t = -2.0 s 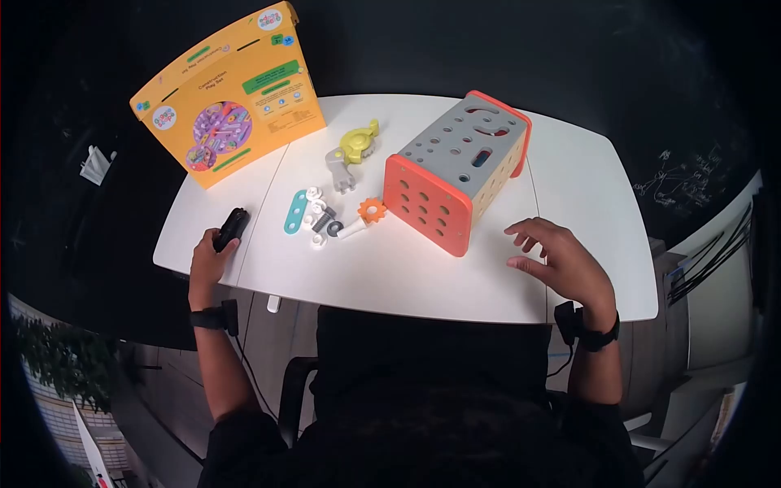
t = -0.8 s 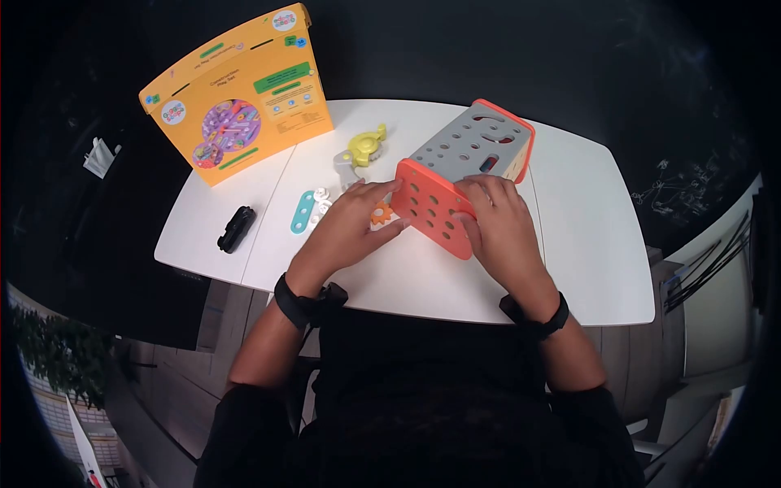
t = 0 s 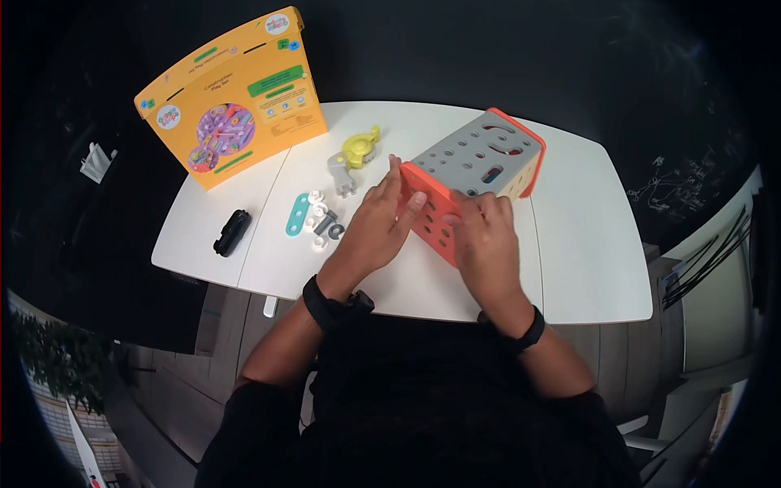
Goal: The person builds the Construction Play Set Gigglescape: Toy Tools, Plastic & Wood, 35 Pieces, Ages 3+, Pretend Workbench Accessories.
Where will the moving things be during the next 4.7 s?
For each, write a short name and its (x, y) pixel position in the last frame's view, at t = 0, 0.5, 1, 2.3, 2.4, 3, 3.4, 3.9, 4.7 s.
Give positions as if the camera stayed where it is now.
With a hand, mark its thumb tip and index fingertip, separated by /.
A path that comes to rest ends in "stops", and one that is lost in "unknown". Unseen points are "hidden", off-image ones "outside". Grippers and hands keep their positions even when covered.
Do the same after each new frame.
toy toolbox with orange ends: (471, 181) (478, 189) (473, 188) (482, 187) (483, 188) (477, 186) (473, 186) (477, 172) (515, 207)
gray toy bolt: (325, 223) hidden hidden (521, 221) (542, 209) (522, 197) (519, 182) (514, 158) (496, 190)
left hand: (421, 194)/(389, 154) (440, 189)/(420, 138) (341, 195)/(325, 179) (446, 227)/(435, 184) (451, 214)/(438, 167) (454, 215)/(454, 163) (526, 249)/(536, 194) (502, 175)/(532, 125) (492, 177)/(499, 174)
right hand: (456, 220)/(456, 189) (487, 209)/(492, 170) (499, 217)/(504, 168) (520, 240)/(523, 219) (539, 221)/(543, 202) (518, 198)/(548, 160) (532, 208)/(536, 193) (552, 203)/(559, 200) (580, 147)/(580, 122)

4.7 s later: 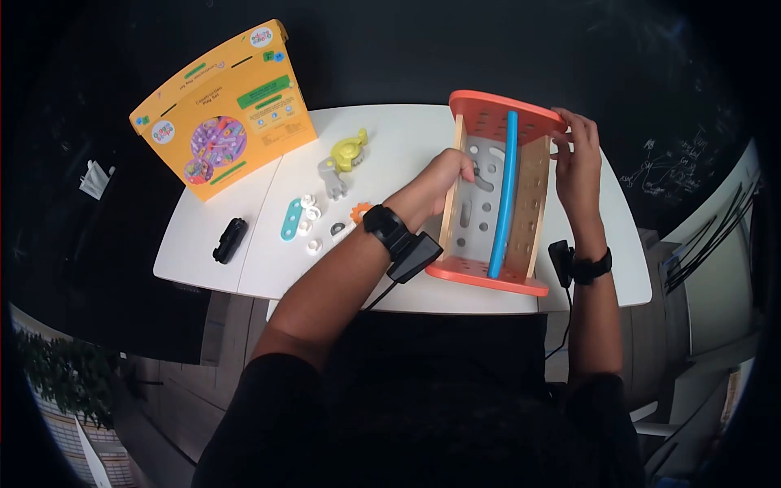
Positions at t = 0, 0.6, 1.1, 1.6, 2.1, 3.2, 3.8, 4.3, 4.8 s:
toy toolbox with orange ends: (495, 195) (492, 216) stops
gray toy bolt: (477, 181) (458, 201) (453, 201) (453, 201) (453, 201) (453, 201) hidden hidden hidden
gray toy nut: (338, 229) (338, 229) (338, 229) (336, 217) (466, 153) (516, 192) hidden hidden (474, 198)
left hand: (473, 168)/(480, 165) (467, 166)/(466, 185) (332, 217)/(331, 203) (335, 219)/(334, 207) (455, 148)/(461, 145) (361, 256)/(355, 244) (470, 202)/(461, 207) (464, 199)/(461, 198) (464, 196)/(459, 200)
right hand: (557, 131)/(555, 106) (535, 148)/(532, 140) (532, 140)/(545, 123) (529, 130)/(542, 114) (476, 180)/(467, 148) (519, 196)/(521, 192) (494, 199)/(493, 186) (478, 210)/(477, 194) (473, 208)/(476, 195)

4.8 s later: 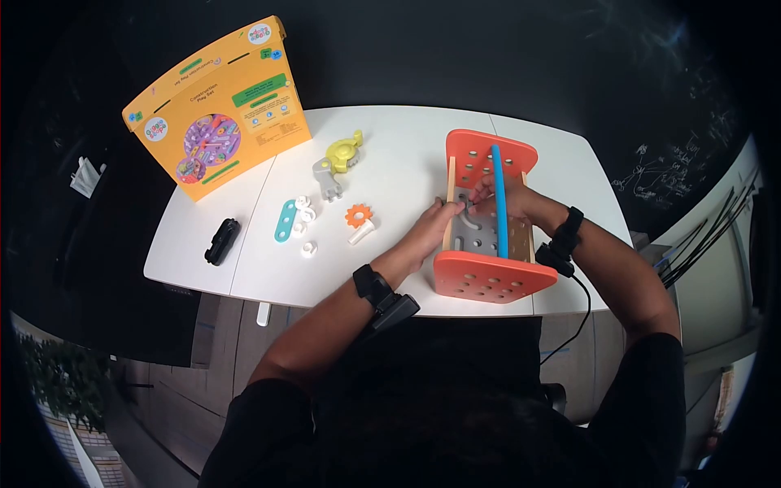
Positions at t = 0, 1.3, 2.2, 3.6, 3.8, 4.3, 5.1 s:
right hand: (469, 211)/(472, 198) (463, 200)/(468, 205) (468, 191)/(469, 207) (463, 198)/(463, 207) (465, 194)/(466, 208) (462, 193)/(465, 210) (458, 203)/(462, 207)

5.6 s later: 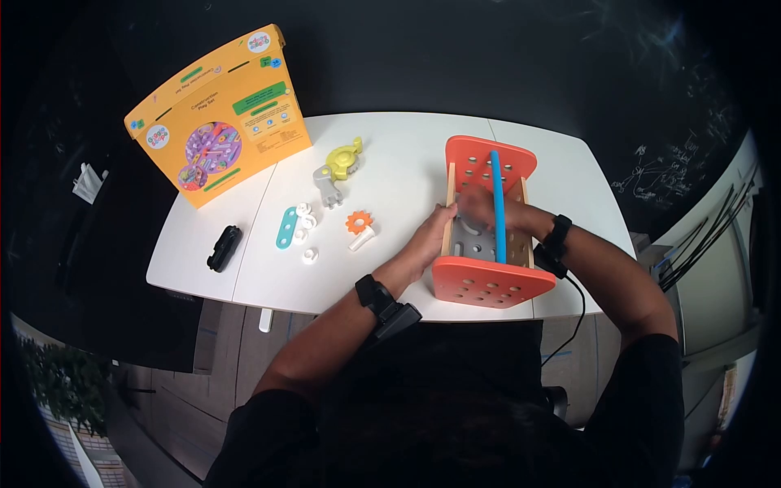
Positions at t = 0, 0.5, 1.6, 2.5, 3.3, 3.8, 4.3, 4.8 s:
right hand: (458, 204)/(461, 211) (455, 206)/(459, 208) (455, 207)/(455, 205) (455, 213)/(457, 208) (453, 204)/(453, 217) (452, 214)/(457, 219) (458, 215)/(462, 212) (478, 210)/(470, 199)

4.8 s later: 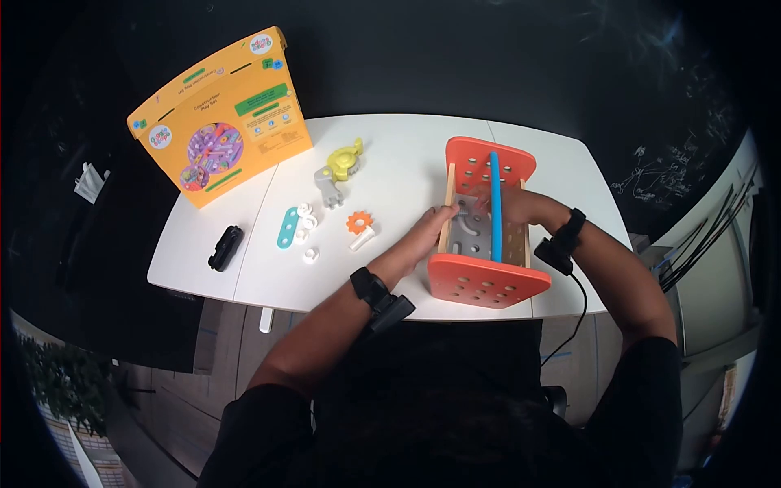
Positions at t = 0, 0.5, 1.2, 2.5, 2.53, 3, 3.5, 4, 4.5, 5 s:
toy toolbox with orange ends: (487, 226) (496, 210) (457, 153) (474, 191) stops
gray toy bolt: hidden hidden (468, 145) (510, 208) stops
orange toy gear: (360, 223) (360, 223) (360, 223) hidden hidden (369, 231) (383, 197) (460, 224) (467, 213) (460, 215)
long white toy bolt: (362, 239) (362, 239) hidden hidden hidden hidden (363, 209) (412, 215) (447, 224) (456, 241)
left hand: (454, 201)/(462, 217) (458, 198)/(455, 202) (443, 195)/(435, 121) (366, 214)/(362, 203) (368, 218)/(361, 206) (367, 243)/(356, 230) (371, 215)/(369, 200) (420, 219)/(443, 205) (459, 236)/(467, 221) (466, 247)/(473, 233)
right hand: (477, 210)/(469, 199) (500, 141)/(494, 162) (513, 179)/(507, 180) (548, 157)/(538, 167) (551, 155)/(541, 165) (559, 141)/(547, 147) (527, 172)/(537, 151) (464, 225)/(462, 201) (459, 233)/(457, 205) (468, 252)/(465, 220)

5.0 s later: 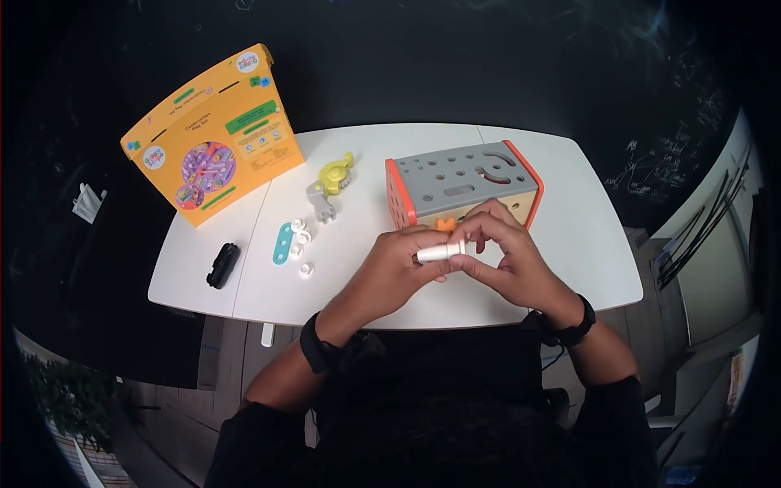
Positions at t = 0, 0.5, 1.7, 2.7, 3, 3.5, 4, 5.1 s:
toy toolbox with orange ends: (463, 194) (463, 194) (463, 198) (459, 197) (457, 198) (454, 206) (455, 212) hidden
orange toy gear: (447, 226) (447, 233) (477, 245) (469, 224) (467, 222) (472, 228) (487, 228) hidden
long white toy bolt: (444, 251) (461, 245) (475, 239) (474, 227) (477, 229) (482, 233) (499, 220) hidden
left hand: (454, 256)/(461, 242) (446, 245)/(446, 204) (426, 168)/(411, 151) (437, 190)/(419, 157) (438, 187)/(418, 163) (428, 175)/(412, 171) (441, 211)/(400, 187) (305, 275)/(300, 255)
right hand: (456, 261)/(452, 230) (467, 260)/(470, 234) (479, 251)/(470, 231) (479, 228)/(479, 208) (470, 220)/(471, 187) (473, 218)/(453, 185) (501, 206)/(464, 192) unknown

